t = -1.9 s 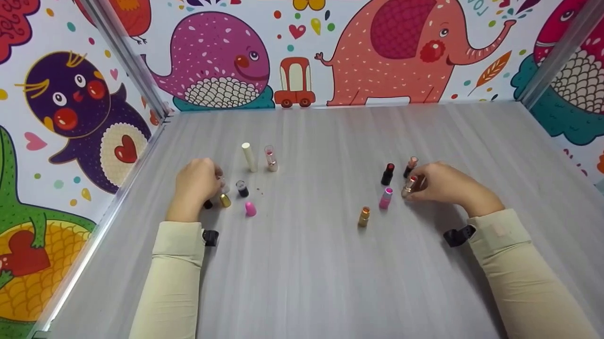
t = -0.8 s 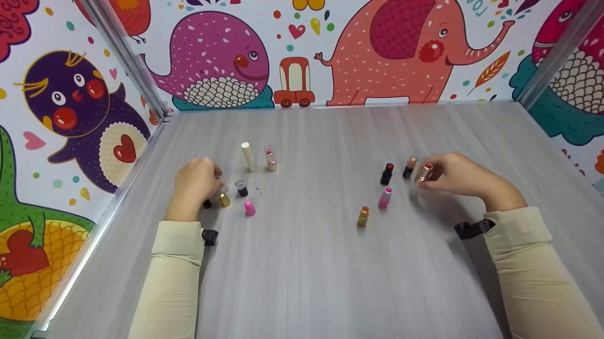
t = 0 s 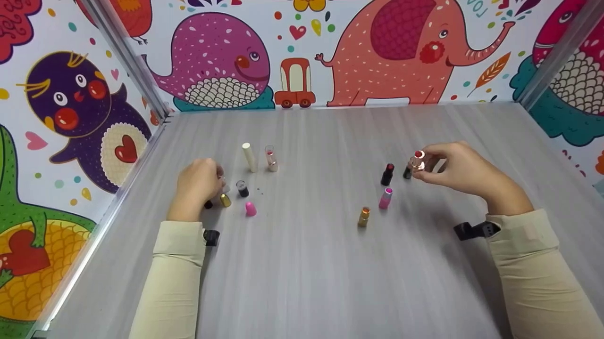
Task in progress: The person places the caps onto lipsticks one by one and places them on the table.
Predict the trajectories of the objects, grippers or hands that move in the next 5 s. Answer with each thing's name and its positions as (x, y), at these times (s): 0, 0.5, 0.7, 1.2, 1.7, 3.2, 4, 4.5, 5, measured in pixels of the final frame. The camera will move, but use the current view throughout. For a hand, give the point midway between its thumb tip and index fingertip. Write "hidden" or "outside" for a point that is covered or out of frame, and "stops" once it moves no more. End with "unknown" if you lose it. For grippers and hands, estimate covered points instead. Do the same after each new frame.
rose-gold lipstick: (417, 161) (414, 159) (407, 160) (383, 162) (357, 162) (346, 175) (345, 177) (345, 176) (320, 157)
clear lipstick cap: (224, 185) (203, 154) (208, 147) (276, 155) (309, 165) (330, 174) (331, 177) (331, 176) (306, 156)
left hand: (221, 182) (206, 159) (211, 145) (272, 154) (303, 167) (325, 180) (327, 182) (326, 181) (302, 161)
right hand: (412, 178) (408, 173) (402, 174) (383, 174) (360, 172) (348, 184) (347, 188) (347, 186) (357, 167)

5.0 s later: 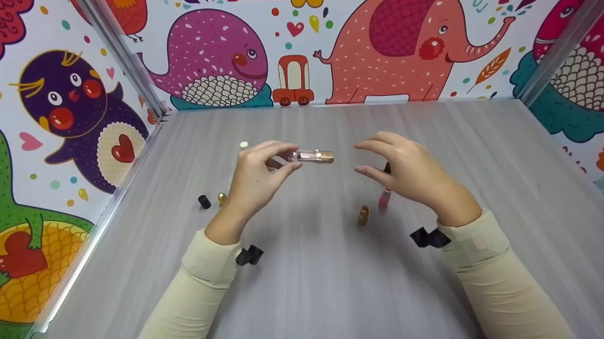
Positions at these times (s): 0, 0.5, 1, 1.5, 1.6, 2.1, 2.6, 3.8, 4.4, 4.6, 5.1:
rose-gold lipstick: (318, 156) (298, 158) (296, 160) (292, 161) stops
clear lipstick cap: (304, 155) (287, 154) (291, 153) (289, 154) hidden hidden hidden (287, 152) stops
left hand: (301, 160) (288, 157) (293, 153) (289, 151) (289, 153) (289, 153) (289, 154) (244, 183) (240, 186) stops
right hand: (356, 165) (382, 140) (395, 136) stops

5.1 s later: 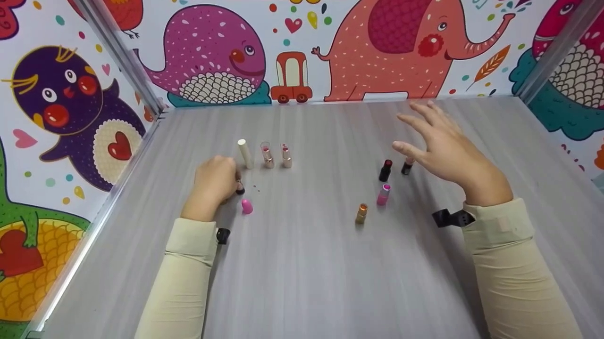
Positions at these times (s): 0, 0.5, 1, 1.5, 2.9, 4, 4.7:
black lipstick with red tip: (386, 170) (386, 170) (385, 170) (386, 162) (387, 147) (358, 163) (349, 171)
black lipstick cap with clear top: (240, 187) (240, 187) (240, 187) (240, 188) (242, 163) (304, 162) (319, 172)
left hand: (239, 186) (240, 187) (240, 186) (238, 187) (242, 166) (298, 167) (314, 177)
right hand: (394, 136) (386, 168) (386, 177) (387, 170) (386, 156) (359, 171) (349, 179)

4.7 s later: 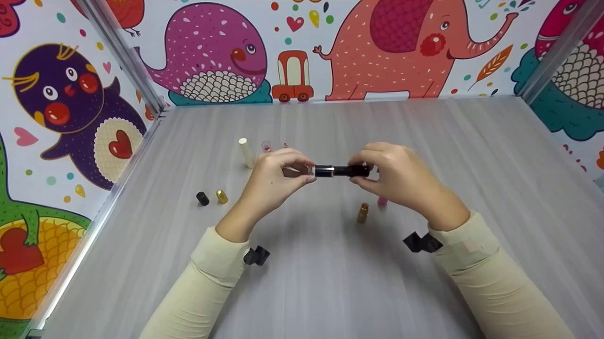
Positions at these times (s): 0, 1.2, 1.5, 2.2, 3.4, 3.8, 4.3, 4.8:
black lipstick with red tip: (351, 170) (350, 175) (350, 173) (350, 174) (351, 173) (347, 167) (332, 159) (324, 155)
black lipstick cap with clear top: (321, 171) (328, 176) (328, 174) (328, 175) (329, 175) (325, 168) (313, 156) (315, 148)
left hand: (316, 177) (324, 180) (324, 178) (324, 181) (325, 181) (320, 172) (312, 160) (318, 149)
right hand: (350, 179) (344, 184) (344, 182) (344, 182) (343, 182) (347, 175) (372, 150) (395, 132)

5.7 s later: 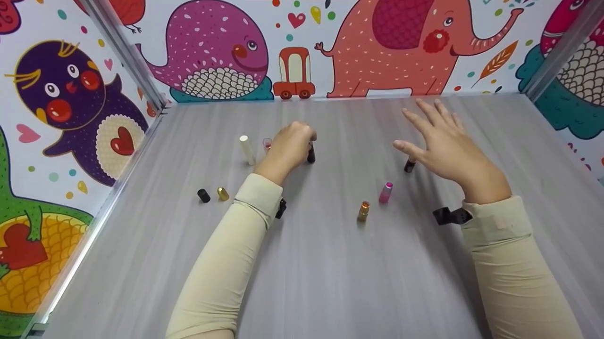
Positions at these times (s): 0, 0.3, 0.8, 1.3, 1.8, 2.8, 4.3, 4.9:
left hand: (313, 145) (313, 146) (314, 143) (306, 136) (255, 156) (206, 197) stops

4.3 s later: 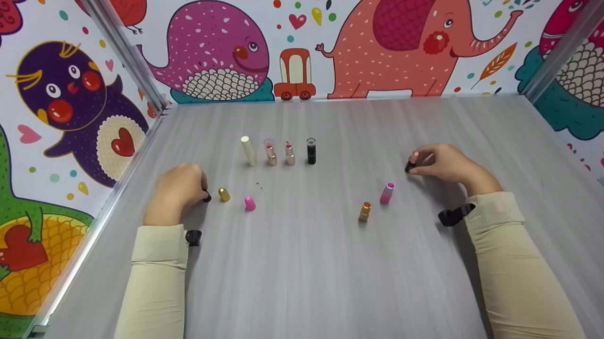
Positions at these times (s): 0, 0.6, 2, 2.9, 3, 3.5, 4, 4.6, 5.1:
black lipstick with copper tube: (412, 162) (412, 162) (395, 146) (365, 166) (362, 169) (351, 179) (349, 181) stops
solid black lipstick cap: (207, 196) (207, 196) (245, 158) (298, 167) (302, 168) (320, 178) (323, 180) (325, 183) (327, 185)
left hand: (205, 198) (205, 197) (241, 164) (294, 172) (298, 173) (315, 183) (318, 185) (320, 189) (323, 190)
right hand: (411, 174) (411, 172) (396, 159) (367, 178) (363, 180) (352, 190) (351, 190) (351, 194) (347, 195)

